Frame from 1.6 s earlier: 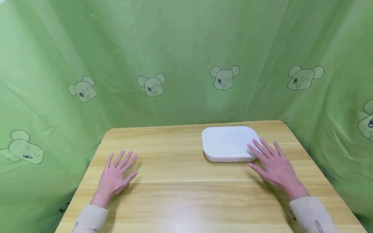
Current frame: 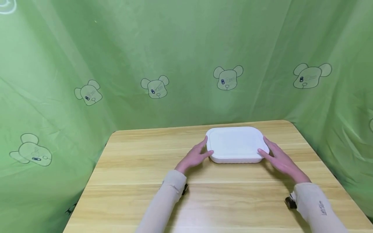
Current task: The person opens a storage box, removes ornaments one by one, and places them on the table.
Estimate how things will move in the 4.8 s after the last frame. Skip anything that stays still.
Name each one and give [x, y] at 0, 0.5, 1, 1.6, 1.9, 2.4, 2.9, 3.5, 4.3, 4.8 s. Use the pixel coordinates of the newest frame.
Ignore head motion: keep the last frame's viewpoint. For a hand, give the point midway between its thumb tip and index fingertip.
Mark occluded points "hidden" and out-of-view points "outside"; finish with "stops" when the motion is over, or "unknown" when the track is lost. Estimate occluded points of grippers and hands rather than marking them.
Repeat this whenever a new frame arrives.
white plastic box lid: [237, 142] [237, 142] [237, 141] [238, 139] [239, 138] [239, 141] [241, 149] [243, 160] [245, 176] [246, 182]
left hand: [219, 142] [218, 142] [219, 142] [220, 140] [219, 140] [219, 141] [219, 145] [219, 154] [221, 168] [221, 174]

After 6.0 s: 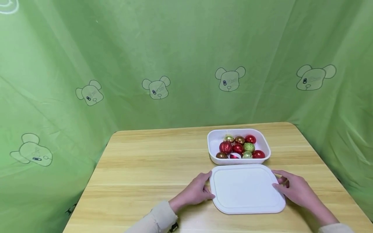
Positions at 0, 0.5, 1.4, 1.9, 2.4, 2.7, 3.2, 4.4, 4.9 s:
left hand: [221, 182] [221, 184] [220, 169] [222, 151] [227, 151] [228, 152] [234, 152] [237, 155] [237, 154]
right hand: [280, 177] [281, 178] [283, 162] [275, 141] stops

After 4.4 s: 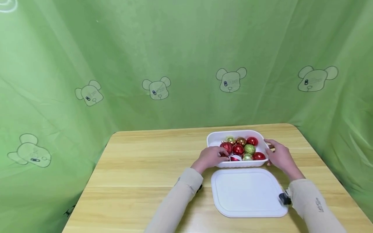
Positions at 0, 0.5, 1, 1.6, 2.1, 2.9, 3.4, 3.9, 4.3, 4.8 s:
shiny bronze ball ornament: [224, 156] [223, 156] [224, 155] [221, 152] [219, 151] [212, 144] [205, 141] [199, 143] [197, 146] [197, 148]
left hand: [237, 156] [237, 156] [236, 152] [233, 149] [230, 147] [222, 139] [215, 138] [210, 139] [209, 142] [207, 144]

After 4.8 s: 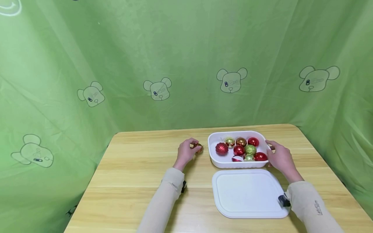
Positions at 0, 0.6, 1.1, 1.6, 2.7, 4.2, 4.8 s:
left hand: [208, 144] [208, 145] [208, 144] [206, 141] [231, 145] stops

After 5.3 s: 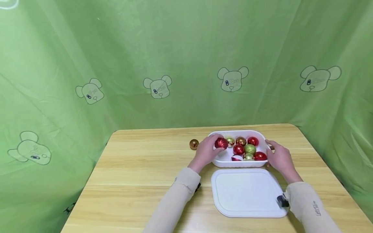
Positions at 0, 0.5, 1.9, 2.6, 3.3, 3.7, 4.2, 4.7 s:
textured red ball ornament: [221, 144] [214, 141] [187, 139] [182, 141] stops
left hand: [232, 142] [226, 141] [198, 138] [192, 139] [192, 141] [193, 141] [192, 140] [206, 136]

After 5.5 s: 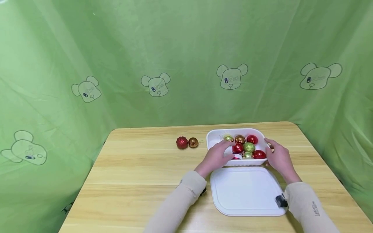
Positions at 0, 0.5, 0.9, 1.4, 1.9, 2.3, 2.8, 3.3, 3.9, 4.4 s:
red and white striped ornament: [237, 157] [237, 156] [235, 156] [232, 153] [232, 153] [233, 151] [233, 149] [224, 147] [207, 145] [189, 140]
left hand: [243, 148] [247, 153] [246, 155] [245, 155] [245, 150] [244, 150] [244, 149] [236, 147] [219, 144] [201, 139]

